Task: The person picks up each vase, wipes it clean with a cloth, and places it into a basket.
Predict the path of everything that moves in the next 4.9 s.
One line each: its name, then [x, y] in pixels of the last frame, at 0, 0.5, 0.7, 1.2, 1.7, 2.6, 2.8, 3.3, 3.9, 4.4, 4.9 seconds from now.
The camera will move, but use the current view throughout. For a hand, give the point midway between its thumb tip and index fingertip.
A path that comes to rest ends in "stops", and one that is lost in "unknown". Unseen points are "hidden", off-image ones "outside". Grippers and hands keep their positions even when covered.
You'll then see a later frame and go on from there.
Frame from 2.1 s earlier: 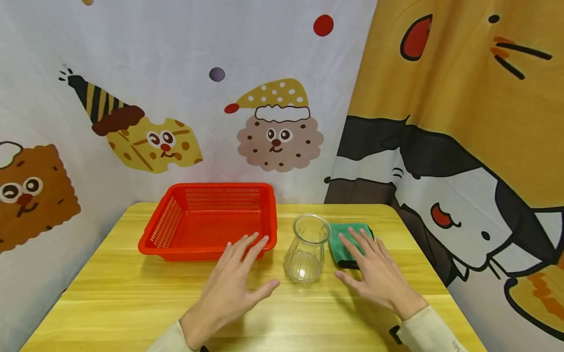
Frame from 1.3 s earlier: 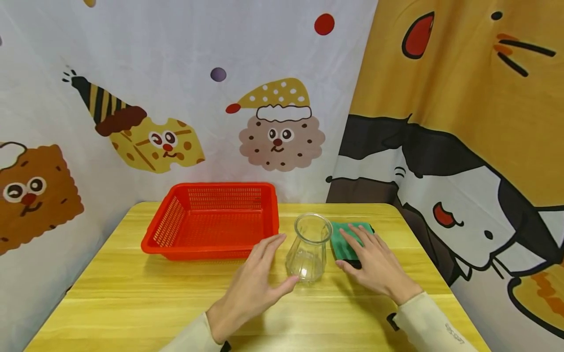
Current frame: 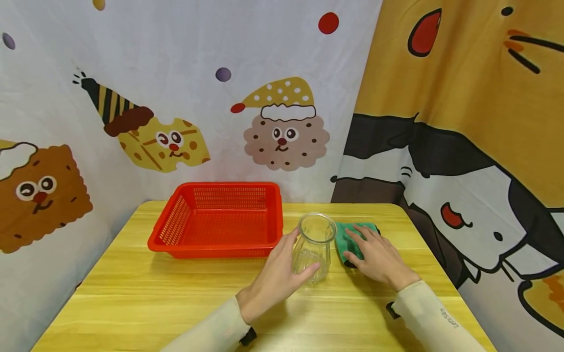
clear glass vase: [313, 248] [313, 248] [313, 250] [314, 250] [312, 255] [303, 266] [300, 268] [297, 270] stops
green and black cloth: [358, 242] [358, 242] [358, 242] [358, 243] [356, 243] [355, 249] [351, 251] [338, 263] [323, 267] stops
left hand: [311, 245] [316, 242] [316, 240] [317, 243] [314, 247] [305, 260] [303, 260] stops
right hand: [347, 242] [349, 243] [348, 243] [348, 247] [351, 248] [356, 246] [354, 247] [342, 257] [325, 260] [321, 257] [320, 259]

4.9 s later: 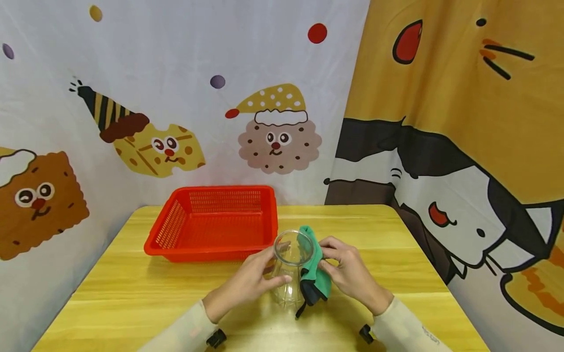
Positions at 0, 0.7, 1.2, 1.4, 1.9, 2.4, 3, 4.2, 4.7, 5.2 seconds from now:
green and black cloth: [315, 266] [315, 272] [318, 281] [319, 283] [320, 288] [320, 288] [320, 287] [317, 280] [316, 277] [315, 272]
right hand: [313, 258] [312, 269] [316, 279] [316, 281] [313, 285] [314, 285] [321, 287] [312, 275] [315, 274] [315, 268]

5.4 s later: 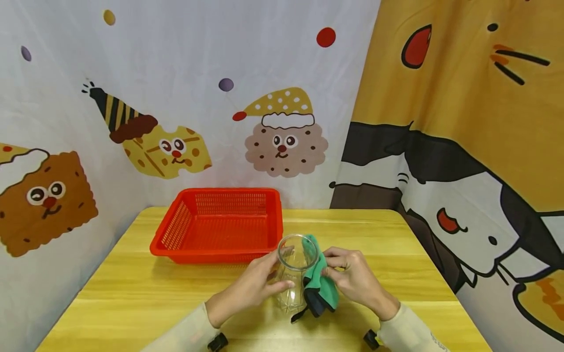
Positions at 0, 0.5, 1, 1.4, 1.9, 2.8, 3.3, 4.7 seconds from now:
green and black cloth: [320, 276] [320, 272] [318, 270] [317, 270] [317, 272] [318, 277] [320, 282] [323, 290]
right hand: [319, 270] [322, 264] [320, 265] [319, 265] [318, 266] [319, 275] [321, 279] [324, 286]

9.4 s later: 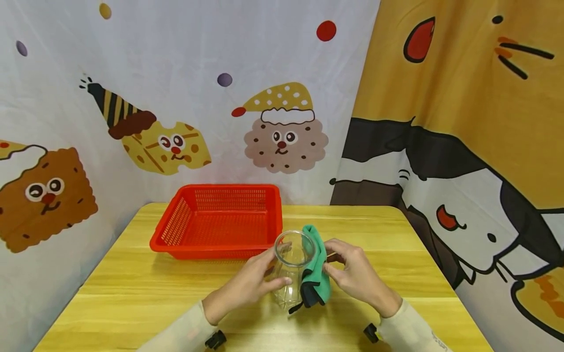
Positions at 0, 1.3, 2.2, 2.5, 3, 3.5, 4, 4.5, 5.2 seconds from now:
green and black cloth: [316, 266] [315, 268] [317, 273] [318, 276] [319, 280] [320, 284] stops
right hand: [319, 260] [318, 259] [319, 270] [320, 271] [318, 272] [317, 274] [320, 279] stops

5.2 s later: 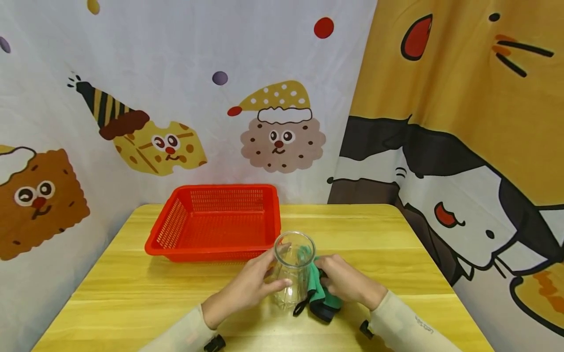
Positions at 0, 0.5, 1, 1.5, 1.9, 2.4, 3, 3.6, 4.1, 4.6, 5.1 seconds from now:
green and black cloth: [320, 287] [321, 287] [321, 287] [321, 286] [320, 284] [320, 281] [319, 277] [319, 273] [320, 269] stops
right hand: [320, 281] [323, 283] [325, 281] [324, 283] [320, 282] [317, 278] [316, 271] [317, 268] [322, 263] stops

